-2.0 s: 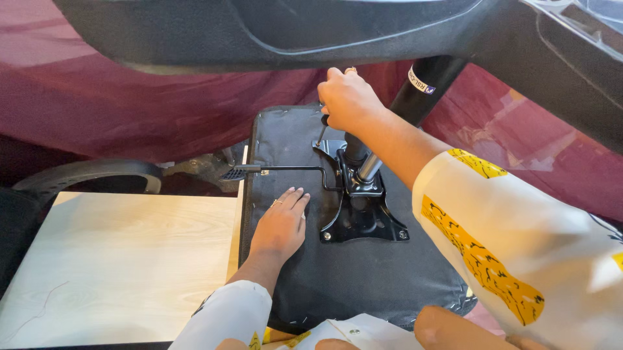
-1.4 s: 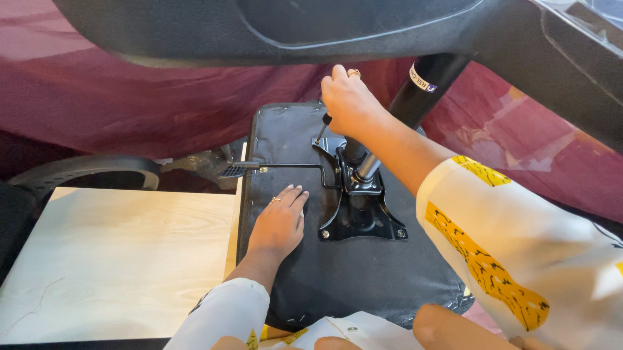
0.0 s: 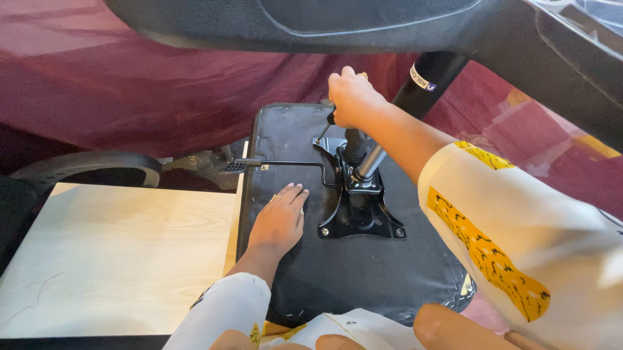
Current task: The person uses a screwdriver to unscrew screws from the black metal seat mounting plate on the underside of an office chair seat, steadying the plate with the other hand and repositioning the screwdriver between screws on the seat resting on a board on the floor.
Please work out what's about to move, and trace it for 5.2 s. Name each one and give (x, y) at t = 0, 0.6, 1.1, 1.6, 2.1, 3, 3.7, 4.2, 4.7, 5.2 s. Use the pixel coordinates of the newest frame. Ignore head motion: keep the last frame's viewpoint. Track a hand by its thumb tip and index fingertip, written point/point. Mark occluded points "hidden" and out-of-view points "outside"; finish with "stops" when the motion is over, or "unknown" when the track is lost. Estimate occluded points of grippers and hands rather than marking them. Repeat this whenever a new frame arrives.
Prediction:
right hand: (338, 115)/(336, 96) (324, 90)/(347, 105) (333, 110)/(340, 98) (335, 115)/(342, 87) (331, 109)/(340, 101) (323, 110)/(333, 100) (329, 114)/(334, 99) (335, 113)/(337, 86) (324, 109)/(341, 99) (333, 110)/(336, 92)

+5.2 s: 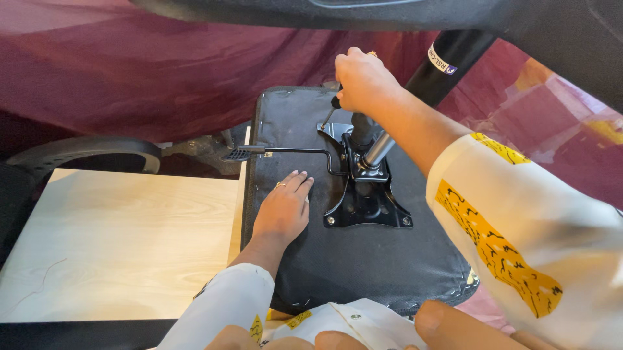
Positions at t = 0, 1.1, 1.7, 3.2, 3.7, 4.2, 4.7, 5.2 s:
black-handled screwdriver: (337, 102) (333, 154) (322, 201) (308, 199) (308, 196) (303, 195) (297, 194) (305, 198)
silver mounting screw: hidden hidden hidden hidden hidden hidden (306, 170) (311, 185)
black star-shaped chair base: (492, 12) (492, 12) (492, 12) (491, 39) (517, 42) outside stops
left hand: (304, 198)/(310, 178) (300, 195)/(307, 176) (303, 194)/(301, 185) (315, 184)/(303, 186) (316, 189)/(304, 188) (311, 185)/(299, 186) (309, 185)/(293, 186) (317, 185)/(307, 186)
right hand: (339, 97)/(342, 78) (338, 170)/(346, 150) (327, 223)/(333, 203) (524, 132)/outside (518, 141)/outside (401, 217)/(397, 198) (392, 221)/(385, 210) (391, 220)/(383, 211)

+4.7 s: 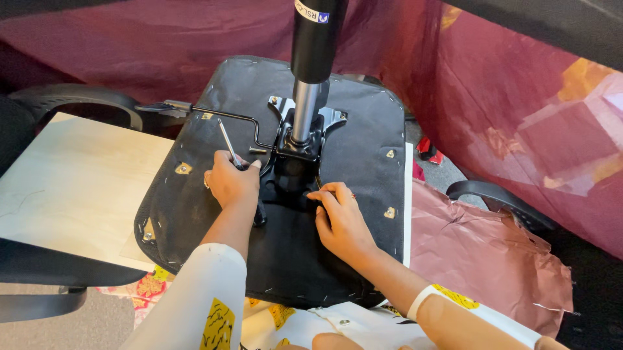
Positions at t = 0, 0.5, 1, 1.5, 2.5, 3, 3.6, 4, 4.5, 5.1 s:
black-handled screwdriver: (243, 173) (248, 176) (235, 202) (249, 205) (251, 193) (267, 201) stops
silver mounting screw: (257, 151) (257, 165) (261, 177) (266, 191) (360, 158) (353, 117) (347, 111) (347, 110) (347, 110) (342, 108)
left hand: (259, 166)/(240, 163) (263, 167)/(252, 165) (244, 202)/(235, 192) (265, 196)/(254, 194) (261, 179)/(256, 172) (274, 182)/(271, 174) (273, 180)/(274, 165) (273, 179)/(274, 165) (274, 180)/(273, 174) (273, 179)/(274, 172)
right hand: (320, 211)/(312, 197) (321, 211)/(313, 199) (323, 211)/(314, 199) (315, 215)/(310, 198) (364, 156)/(368, 147) (358, 115)/(361, 108) (351, 109)/(357, 105) (351, 107)/(358, 106) (360, 109)/(357, 109) (349, 110)/(350, 110)

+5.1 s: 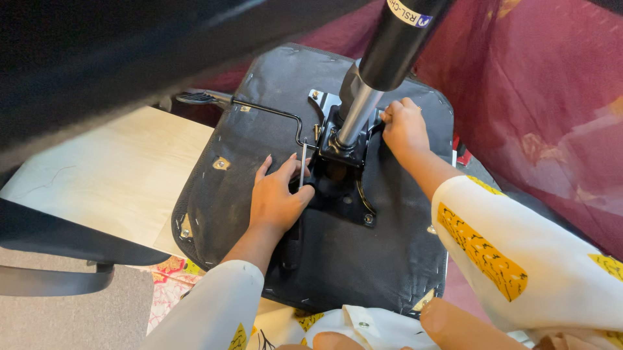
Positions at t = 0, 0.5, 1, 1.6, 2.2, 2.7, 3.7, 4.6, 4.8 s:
black-handled screwdriver: (297, 208) (299, 206) (300, 206) (301, 207) (288, 210) (346, 200) (403, 176) (437, 131) (440, 115)
left hand: (304, 188)/(305, 179) (307, 189)/(306, 179) (306, 189)/(305, 179) (309, 189)/(305, 176) (290, 189)/(284, 179) (322, 172)/(333, 182) (292, 120)/(299, 120) (355, 212)/(346, 210) (355, 215)/(348, 210)
right hand: (387, 114)/(387, 114) (390, 118)/(391, 118) (380, 109)/(391, 113) (384, 114)/(396, 113) (378, 155)/(386, 147) (354, 208)/(355, 195) (387, 193)/(388, 201) (439, 140)/(455, 128) (451, 101)/(469, 105)

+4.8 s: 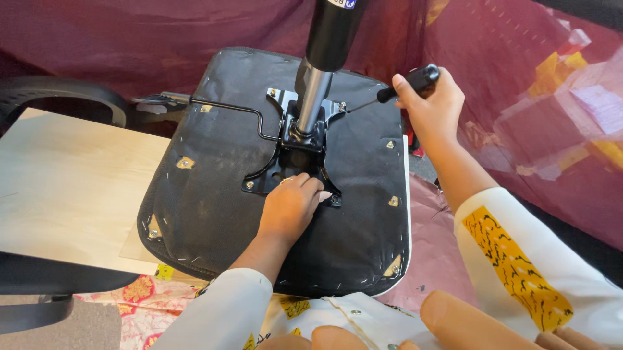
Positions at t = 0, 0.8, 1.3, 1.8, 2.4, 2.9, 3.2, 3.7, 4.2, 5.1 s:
black-handled screwdriver: (391, 92) (377, 76) (369, 73) (370, 71) (369, 75) (370, 75) (375, 79) (377, 78) (371, 76) (370, 74)
left hand: (326, 193)/(319, 190) (318, 188)/(319, 184) stops
right hand: (398, 78)/(415, 81) (380, 58)/(399, 44) (368, 54)/(375, 48) (379, 64)/(376, 51) (369, 63)/(377, 51) (371, 59)/(382, 48) (381, 75)/(388, 56) (384, 74)/(380, 66) (369, 54)/(388, 53) (374, 57)/(376, 52)

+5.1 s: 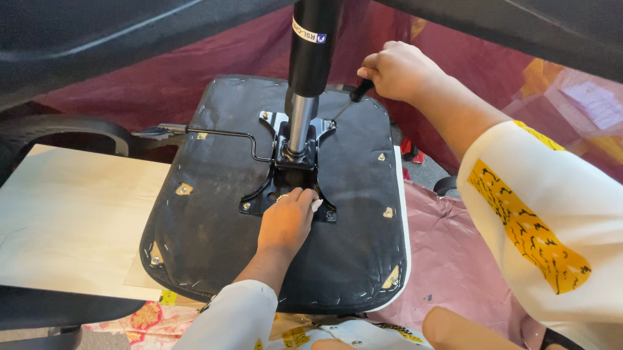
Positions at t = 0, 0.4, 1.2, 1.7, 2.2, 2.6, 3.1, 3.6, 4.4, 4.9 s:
black-handled screwdriver: (360, 91) (366, 98) (363, 99) (361, 99) (353, 97) (367, 102) (391, 92) (376, 123) (367, 122) (357, 138)
right hand: (363, 75)/(365, 70) (374, 106)/(365, 88) (368, 95)/(381, 94) (366, 96)/(376, 91) (359, 97)/(363, 86) (373, 102)/(381, 95) (394, 85)/(404, 72) (360, 137)/(365, 138) (369, 131)/(373, 140) (365, 132)/(368, 139)

